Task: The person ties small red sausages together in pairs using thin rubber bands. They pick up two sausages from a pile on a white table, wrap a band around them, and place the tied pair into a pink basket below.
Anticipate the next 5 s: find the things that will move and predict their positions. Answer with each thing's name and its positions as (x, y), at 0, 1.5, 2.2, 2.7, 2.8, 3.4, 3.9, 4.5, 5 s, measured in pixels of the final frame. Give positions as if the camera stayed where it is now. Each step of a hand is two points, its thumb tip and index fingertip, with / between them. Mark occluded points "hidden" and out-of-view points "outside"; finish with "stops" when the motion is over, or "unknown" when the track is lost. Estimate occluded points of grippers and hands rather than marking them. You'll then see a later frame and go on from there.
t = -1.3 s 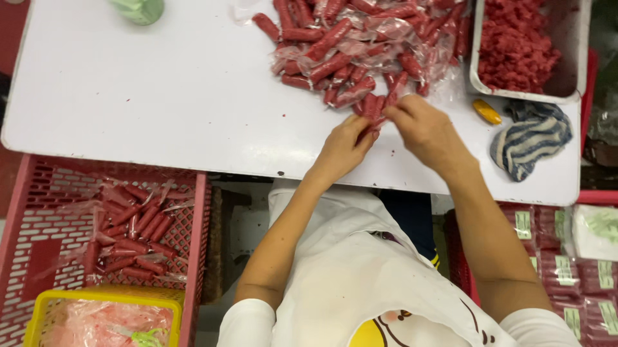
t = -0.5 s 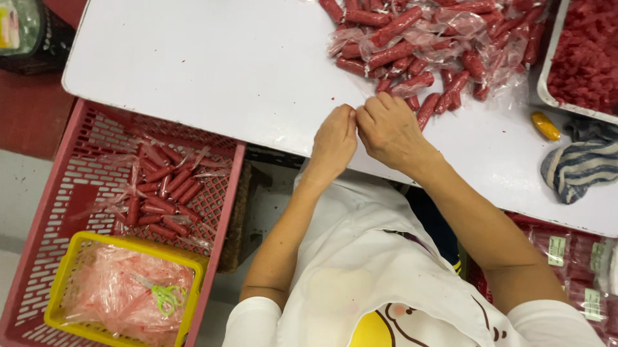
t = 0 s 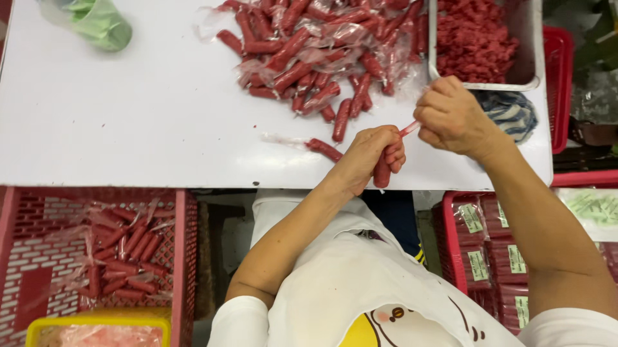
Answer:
red sausage in clear casing: (382, 169) (335, 145) (319, 166) (314, 164) (313, 164) (330, 174) hidden hidden hidden
red sausage in clear casing: (322, 97) (322, 97) (322, 97) (322, 97) (322, 97) (322, 97) (302, 113) (305, 172) (328, 152)
left hand: (400, 136)/(391, 150) (316, 158)/(313, 148) (315, 152)/(314, 154) (306, 152)/(310, 159) (304, 154)/(310, 160) (335, 165)/(338, 164) (201, 181)/(193, 164) (298, 146)/(317, 159) (314, 134)/(320, 134)
right hand: (412, 123)/(420, 119) (331, 158)/(328, 155) (328, 152)/(324, 141) (316, 151)/(312, 146) (316, 151)/(314, 146) (350, 119)/(350, 125) (308, 110)/(301, 106) (341, 107)/(336, 92) (327, 131)/(331, 130)

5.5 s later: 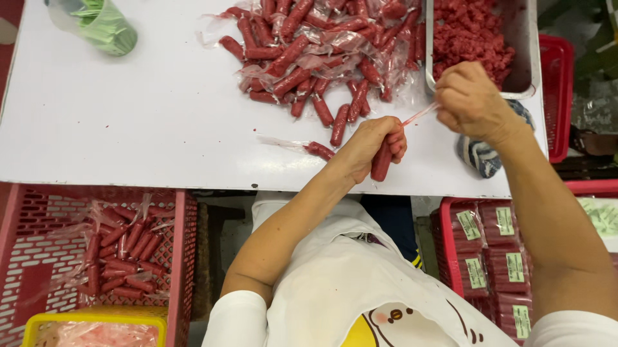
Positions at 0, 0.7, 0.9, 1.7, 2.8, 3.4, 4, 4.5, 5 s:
red sausage in clear casing: (297, 153) (297, 153) (297, 153) (297, 153) (297, 153) (301, 167) (305, 180) (303, 191) (315, 173)
red sausage in clear casing: (381, 160) (288, 170) (293, 144) (296, 171) (312, 169) hidden hidden hidden hidden
left hand: (397, 132)/(388, 140) (286, 177)/(290, 175) (285, 168)/(282, 161) (292, 154)/(288, 156) (315, 166)/(321, 164) (276, 155)/(281, 152) (316, 172)/(326, 177) (293, 193)/(290, 184) (324, 154)/(322, 150)
right hand: (444, 103)/(443, 104) (308, 156)/(304, 152) (294, 176)/(296, 171) (301, 163)/(295, 155) (340, 121)/(337, 126) (287, 134)/(278, 130) (351, 102)/(353, 90) (298, 180)/(287, 183) (331, 157)/(328, 157)

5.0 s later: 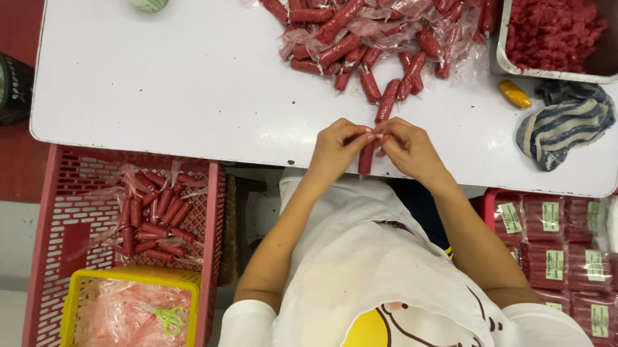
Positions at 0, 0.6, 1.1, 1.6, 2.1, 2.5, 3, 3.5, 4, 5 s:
red sausage in clear casing: (366, 157) (347, 150) (379, 142) (323, 135) hidden hidden hidden hidden hidden hidden
red sausage in clear casing: hidden hidden hidden hidden hidden (353, 154) (312, 155) (385, 118) (429, 148) (352, 139)
left hand: (371, 136)/(369, 131) (343, 136)/(343, 138) (377, 136)/(380, 137) (325, 129)/(330, 127) (248, 131)/(240, 114) (362, 120)/(366, 139) (312, 134)/(328, 124) (381, 118)/(378, 122) (452, 124)/(443, 134) (359, 136)/(357, 129)
right hand: (381, 140)/(377, 140) (355, 136)/(350, 130) (380, 121)/(378, 120) (338, 76)/(335, 78) (287, 61)/(290, 55) (375, 78)/(367, 77) (334, 122)/(309, 106) (383, 118)/(393, 117) (523, 70)/(527, 75) (370, 139)/(369, 142)

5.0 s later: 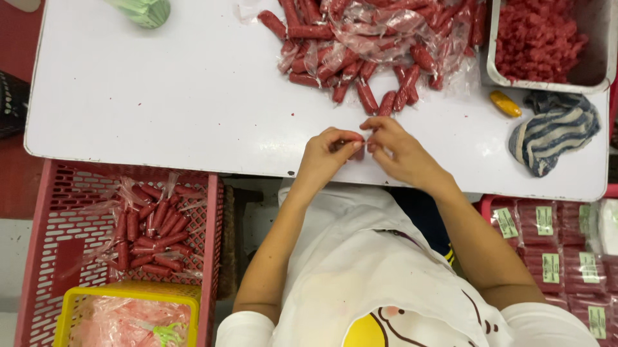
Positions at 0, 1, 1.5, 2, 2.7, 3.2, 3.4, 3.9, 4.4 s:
red sausage in clear casing: (353, 147) (348, 157) (367, 151) (342, 147) (363, 133) (233, 162) hidden hidden hidden
red sausage in clear casing: hidden hidden hidden hidden hidden hidden hidden (382, 165) (332, 144)
left hand: (360, 144)/(358, 138) (340, 136)/(343, 138) (366, 135)/(371, 135) (338, 135)/(345, 133) (374, 129)/(367, 121) (234, 162)/(237, 154) (207, 156)/(192, 144) (402, 123)/(406, 143) (329, 133)/(336, 135)
right hand: (371, 147)/(370, 149) (356, 133)/(347, 133) (372, 130)/(369, 128) (349, 131)/(345, 129) (374, 120)/(373, 121) (324, 37)/(337, 26) (337, 54)/(337, 48) (403, 89)/(409, 96) (331, 139)/(331, 128)

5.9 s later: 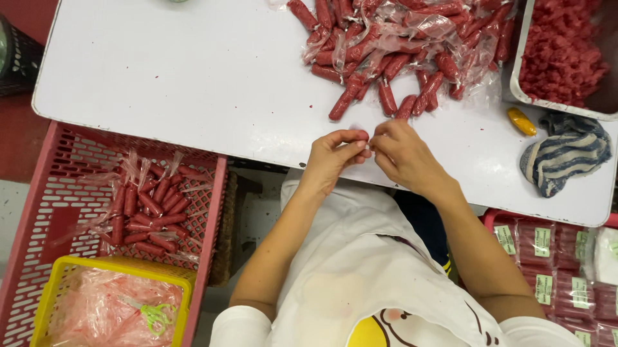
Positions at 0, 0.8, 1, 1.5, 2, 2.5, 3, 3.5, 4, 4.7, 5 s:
red sausage in clear casing: (359, 142) (358, 154) (351, 149) (375, 152) (351, 148) (368, 141) hidden hidden hidden hidden hidden
red sausage in clear casing: (344, 101) (344, 101) (344, 101) (344, 101) (344, 101) (344, 101) (344, 101) (391, 162) (295, 122) (361, 156) (358, 159)
left hand: (365, 144)/(365, 134) (356, 137)/(356, 140) (349, 134)/(351, 139) (370, 132)/(377, 131) (350, 128)/(356, 128) (374, 134)/(375, 137) (241, 149)/(230, 140) (414, 126)/(421, 141) (317, 149)/(319, 151) (363, 143)/(360, 136) (359, 139)/(355, 141)
right hand: (374, 149)/(374, 149) (368, 135)/(363, 131) (360, 135)/(353, 131) (380, 134)/(376, 131) (358, 130)/(356, 126) (399, 103)/(397, 109) (363, 80)/(361, 78) (419, 98)/(421, 104) (347, 131)/(354, 133) (380, 142)/(368, 145) (376, 140)/(371, 128)

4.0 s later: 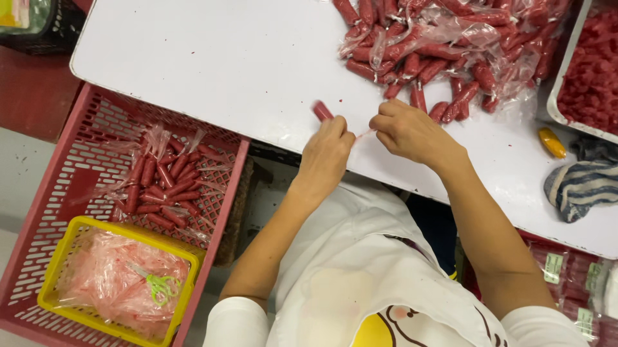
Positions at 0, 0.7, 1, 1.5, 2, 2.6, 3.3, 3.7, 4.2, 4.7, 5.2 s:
red sausage in clear casing: (324, 115) (383, 156) (381, 159) (383, 147) (416, 156) hidden hidden hidden hidden hidden hidden
red sausage in clear casing: (437, 113) (437, 113) (437, 113) (437, 113) (437, 113) (437, 113) (367, 144) (394, 154) (494, 157) (460, 154) (394, 135)
left hand: (345, 143)/(346, 145) (391, 143)/(389, 136) (388, 138)/(385, 140) (385, 137)/(389, 139) (430, 146)/(433, 148) (362, 119)/(357, 115) (377, 146)/(377, 144) (408, 138)/(417, 143) (520, 138)/(510, 152) (498, 133)/(491, 142) (388, 140)/(392, 141)
right hand: (377, 129)/(384, 132) (408, 144)/(396, 146) (404, 141)/(401, 128) (397, 139)/(393, 133) (438, 135)/(435, 139) (461, 129)/(458, 135) (390, 130)/(381, 126) (432, 134)/(427, 110) (511, 142)/(527, 146) (576, 102)/(585, 108) (414, 134)/(410, 129)

